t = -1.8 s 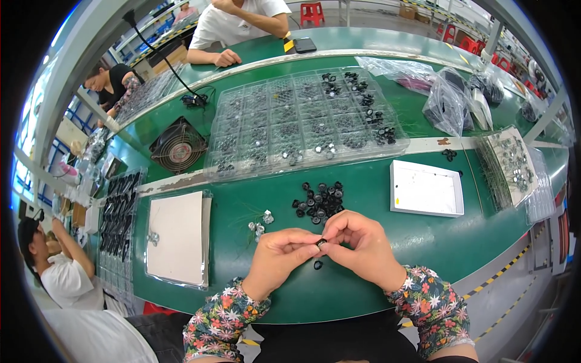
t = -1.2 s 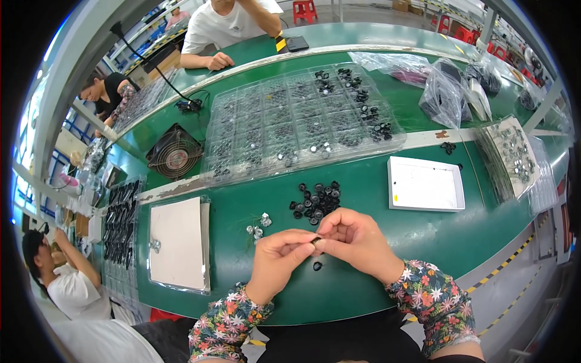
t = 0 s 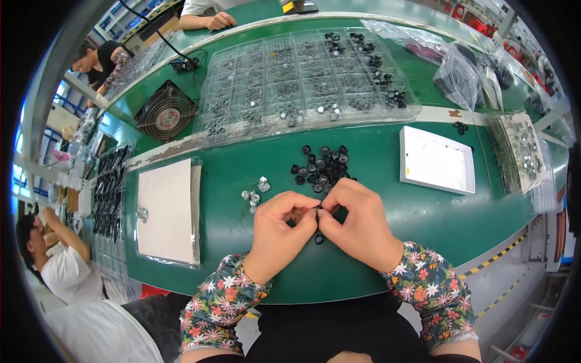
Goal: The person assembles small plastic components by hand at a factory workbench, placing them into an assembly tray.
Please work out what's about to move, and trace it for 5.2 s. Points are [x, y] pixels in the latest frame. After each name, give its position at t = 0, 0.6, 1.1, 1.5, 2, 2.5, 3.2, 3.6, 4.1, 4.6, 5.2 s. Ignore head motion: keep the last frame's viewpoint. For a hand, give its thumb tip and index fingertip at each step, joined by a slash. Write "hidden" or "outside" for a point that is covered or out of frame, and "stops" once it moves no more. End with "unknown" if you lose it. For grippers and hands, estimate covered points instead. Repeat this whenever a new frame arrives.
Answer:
black round plastic housing with silver insert: [318, 209] [318, 209] [320, 209] [314, 203] [320, 207] [283, 179] [318, 226] [319, 235] stops
left hand: [317, 211]/[320, 203] [317, 213]/[327, 199] [318, 211]/[327, 197] [314, 214]/[324, 192] [315, 213]/[323, 195] [281, 186]/[286, 169] [322, 233]/[329, 222] [321, 240]/[326, 232] [262, 183]/[265, 177] [267, 187]/[267, 181] [277, 189]/[275, 179]
right hand: [326, 212]/[335, 209] [330, 213]/[336, 210] [328, 210]/[336, 210] [331, 209]/[331, 203] [333, 210]/[332, 206] [355, 195]/[356, 192] [337, 246]/[335, 241] [340, 242]/[339, 237] [342, 225]/[345, 223] [333, 211]/[336, 208] [286, 184]/[287, 179]

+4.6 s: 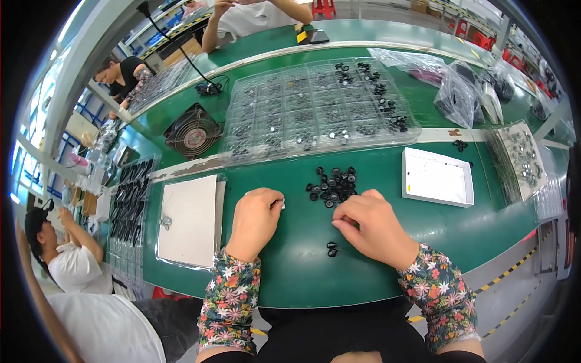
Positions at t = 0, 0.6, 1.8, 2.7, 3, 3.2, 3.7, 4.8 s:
small silver disc with thin wires: hidden [290, 205] [325, 187] [317, 220] [324, 220] [325, 220] stops
left hand: [283, 203]/[284, 198] [292, 205]/[291, 196] [268, 193]/[267, 184] [319, 227]/[322, 213] [324, 227]/[326, 214] [327, 227]/[327, 215] [328, 228]/[329, 215] [331, 230]/[329, 219]
right hand: [342, 224]/[345, 221] [301, 201]/[302, 197] [337, 188]/[335, 183] [338, 227]/[338, 218] [336, 226]/[338, 221] [337, 224]/[339, 220] stops

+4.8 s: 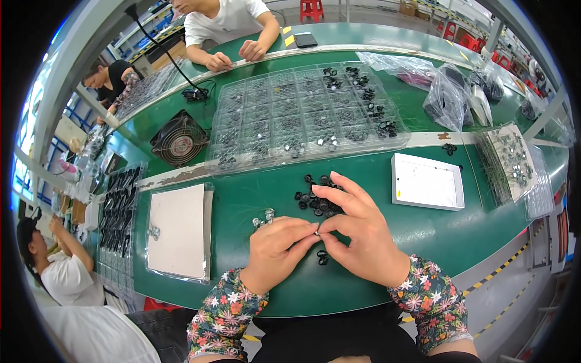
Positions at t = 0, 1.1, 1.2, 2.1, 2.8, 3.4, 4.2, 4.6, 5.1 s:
small silver disc with thin wires: [317, 232] [321, 235] [321, 233] [311, 222] [318, 229] [342, 202] [323, 222] [320, 226] [321, 229]
black round plastic housing: hidden hidden hidden hidden hidden [300, 204] [306, 215] [311, 223] [315, 228]
left hand: [321, 239]/[319, 228] [322, 240]/[323, 227] [321, 240]/[322, 226] [304, 221]/[315, 220] [308, 224]/[318, 220] [307, 209]/[304, 201] [303, 219]/[310, 202] [306, 226]/[315, 209] [310, 235]/[317, 217]
right hand: [331, 233]/[333, 231] [335, 230]/[338, 232] [337, 229]/[340, 230] [366, 209]/[364, 199] [329, 235]/[328, 228] [352, 207]/[354, 200] [330, 228]/[332, 220] [328, 233]/[332, 224] [328, 235]/[332, 228]

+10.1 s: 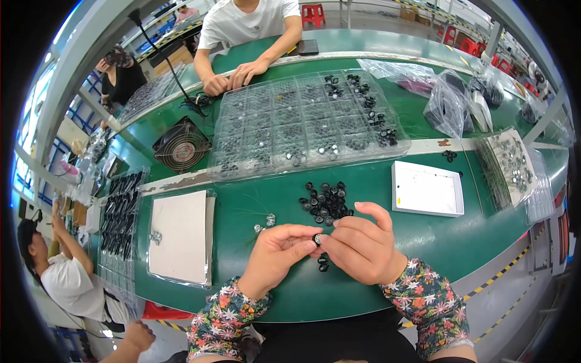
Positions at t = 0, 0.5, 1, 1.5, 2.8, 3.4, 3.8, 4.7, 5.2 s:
right hand: [337, 248]/[331, 238] [334, 249]/[329, 243] [330, 246]/[328, 241] [330, 248]/[331, 238] [323, 240]/[325, 223] [331, 239]/[330, 232] [338, 250]/[327, 235] [332, 245]/[328, 235] [333, 246]/[327, 238]

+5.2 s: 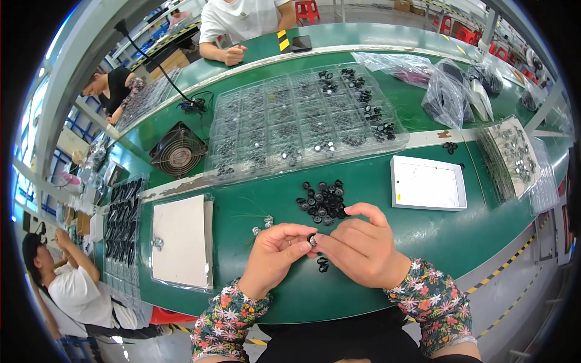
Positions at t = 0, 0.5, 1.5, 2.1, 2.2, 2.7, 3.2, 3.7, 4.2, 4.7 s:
black round plastic housing: [312, 240] [313, 242] [314, 243] [319, 242] [320, 243] [322, 248] [318, 240] [318, 235] [315, 226] [311, 228]
left hand: [309, 246]/[315, 231] [312, 250]/[317, 232] [314, 249]/[321, 232] [316, 251]/[322, 233] [317, 252]/[324, 235] [320, 257]/[328, 241] [317, 249]/[321, 230] [316, 240]/[321, 227] [314, 230]/[317, 223] [313, 233]/[318, 222]
right hand: [331, 247]/[324, 239] [334, 250]/[324, 241] [335, 250]/[325, 242] [330, 246]/[333, 239] [329, 247]/[334, 238] [327, 250]/[336, 235] [327, 240]/[329, 237] [325, 237]/[327, 233] [321, 229]/[331, 229] [322, 231]/[327, 230]

